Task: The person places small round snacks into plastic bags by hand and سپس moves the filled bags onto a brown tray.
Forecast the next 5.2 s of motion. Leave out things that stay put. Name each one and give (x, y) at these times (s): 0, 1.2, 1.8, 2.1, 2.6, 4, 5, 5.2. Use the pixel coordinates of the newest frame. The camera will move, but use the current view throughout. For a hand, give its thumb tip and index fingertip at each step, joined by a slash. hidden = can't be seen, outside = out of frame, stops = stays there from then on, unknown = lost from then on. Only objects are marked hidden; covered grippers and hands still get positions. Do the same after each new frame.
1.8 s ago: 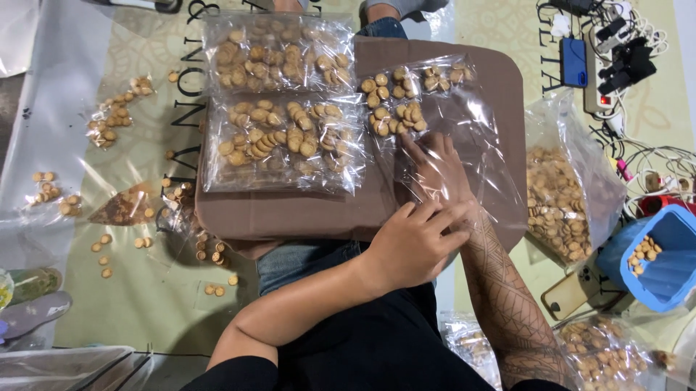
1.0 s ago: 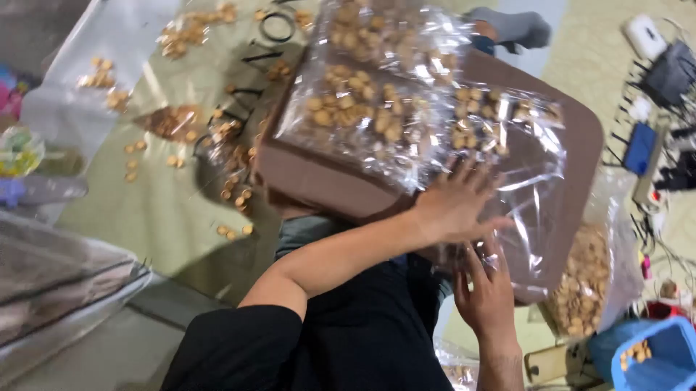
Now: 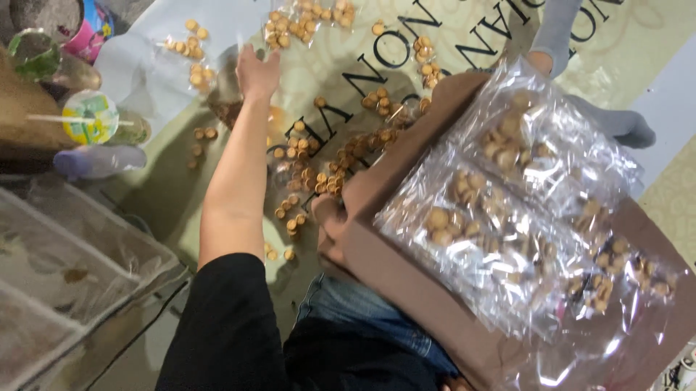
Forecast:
large clear plastic bag: (604, 320) (604, 320) (604, 320) (589, 337) (569, 318) (590, 313) (584, 320) (588, 323)
small packet of round biscuits: (277, 30) (296, 94) outside outside outside outside outside outside
left hand: (277, 49)/(249, 46) (302, 98)/(286, 89) outside outside outside outside outside outside

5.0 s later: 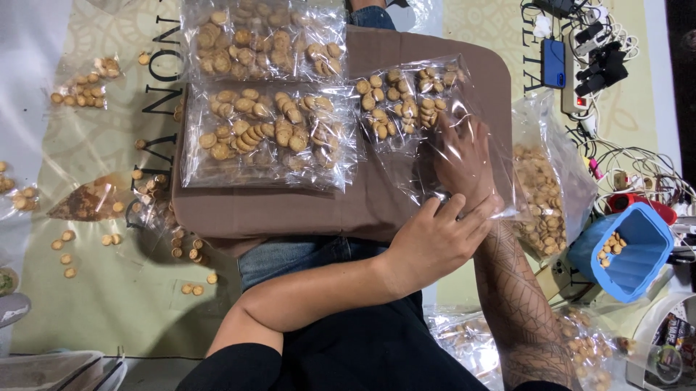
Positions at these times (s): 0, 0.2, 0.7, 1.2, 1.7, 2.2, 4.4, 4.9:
left hand: (472, 227)/(482, 218) (470, 229)/(481, 221) (469, 240)/(490, 226) (440, 243)/(466, 232) (479, 236)/(481, 227) (472, 160)/(455, 126) (191, 125)/(182, 125) (202, 134)/(182, 127)
right hand: (439, 144)/(437, 116) (429, 135)/(428, 116) (430, 143)/(429, 119) (438, 187)/(451, 156) (436, 222)/(438, 181) (431, 225)/(442, 190) unknown

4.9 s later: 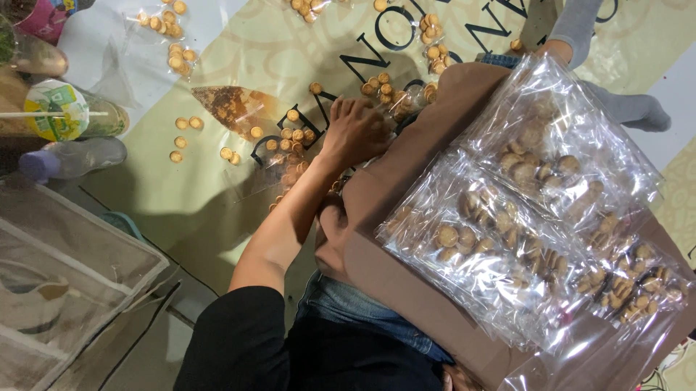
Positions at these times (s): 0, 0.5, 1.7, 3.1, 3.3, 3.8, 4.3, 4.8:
small packet of round biscuits: (383, 125) (358, 107) (269, 138) outside outside outside outside outside
left hand: (389, 142)/(377, 123) (368, 112)/(363, 93) (278, 149)/(270, 139) outside outside outside outside outside

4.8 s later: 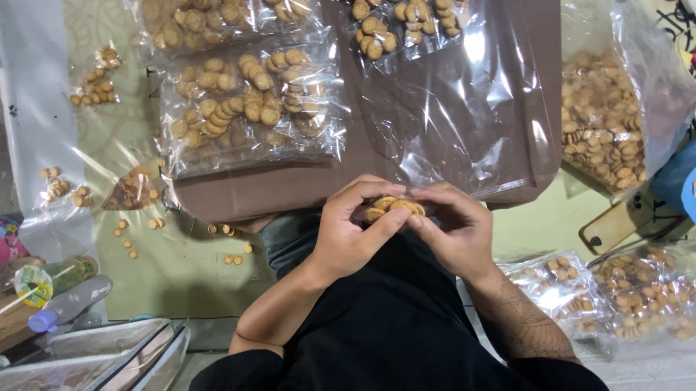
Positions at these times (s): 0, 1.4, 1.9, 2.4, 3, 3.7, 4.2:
large clear plastic bag: (446, 92) (438, 80) (446, 65) (437, 63) (456, 61) stops
small packet of round biscuits: (394, 210) (517, 207) (513, 136) (476, 47) (487, 2) (487, 13) outside
left hand: (408, 214)/(402, 193) (456, 170)/(464, 143) (454, 167)/(484, 141) (459, 170)/(503, 137) (470, 186)/(515, 158) (481, 196)/(521, 169) (488, 194)/(524, 166)
right hand: (408, 221)/(417, 187) (513, 208)/(517, 199) (481, 185)/(495, 156) (479, 135)/(476, 72) (481, 67)/(494, 10) (491, 69)/(474, 35) (486, 88)/(480, 28)

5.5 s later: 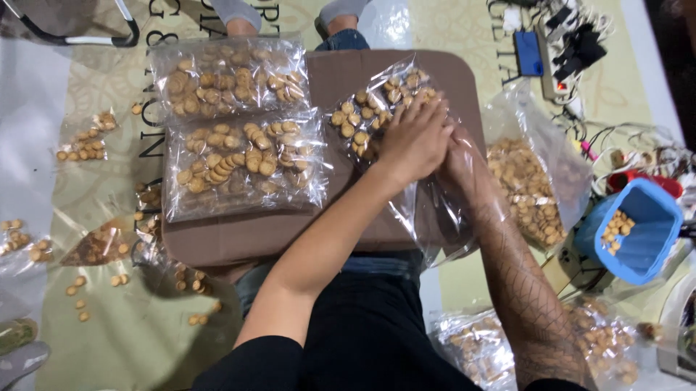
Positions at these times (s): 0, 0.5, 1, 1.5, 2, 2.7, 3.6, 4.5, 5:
large clear plastic bag: (408, 157) (404, 156) (402, 150) (411, 185) (411, 224) (433, 198) (427, 197) (431, 193) (430, 180)
left hand: (455, 135)/(447, 114) (439, 134)/(432, 106) (444, 225)/(439, 181) (370, 269)/(390, 260) (359, 269)/(369, 258) (371, 177)/(368, 172) (376, 174)/(366, 142) (387, 166)/(379, 147) (382, 231)/(395, 227)
right hand: (435, 147)/(434, 122) (421, 182)/(428, 149) (472, 259)/(495, 230) (468, 278)/(466, 275) (472, 274)/(469, 269) (496, 194)/(497, 193) (472, 164)/(475, 157) (473, 155)/(477, 150) (488, 203)/(488, 204)

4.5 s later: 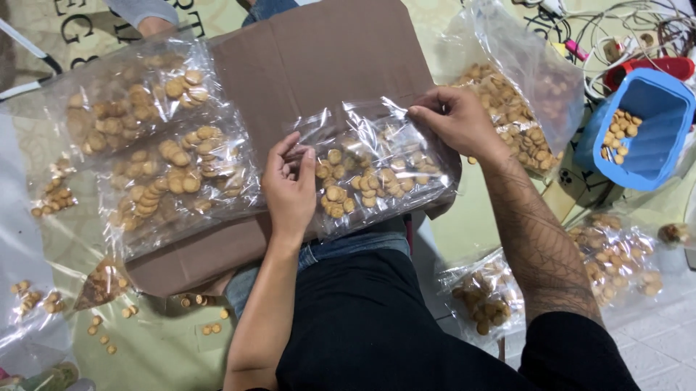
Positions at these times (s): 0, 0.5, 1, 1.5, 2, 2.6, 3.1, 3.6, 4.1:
large clear plastic bag: (372, 168) (360, 157) (354, 167) (355, 167) (353, 167) (341, 193) (341, 198) (336, 209) (197, 250)
left hand: (311, 154)/(297, 136) (322, 225)/(328, 222) (322, 231)/(322, 228) (314, 221)/(316, 218) (318, 232)/(311, 218) (286, 236)/(287, 231) (298, 252)/(281, 226) (272, 250)/(268, 242) (161, 253)/(161, 238)
right hand: (411, 112)/(415, 105) (434, 164)/(433, 166) (431, 171)/(437, 171) (421, 161)/(431, 158) (427, 176)/(421, 164) (424, 213)/(432, 195) (410, 212)/(430, 204) (413, 184)/(426, 168) unknown

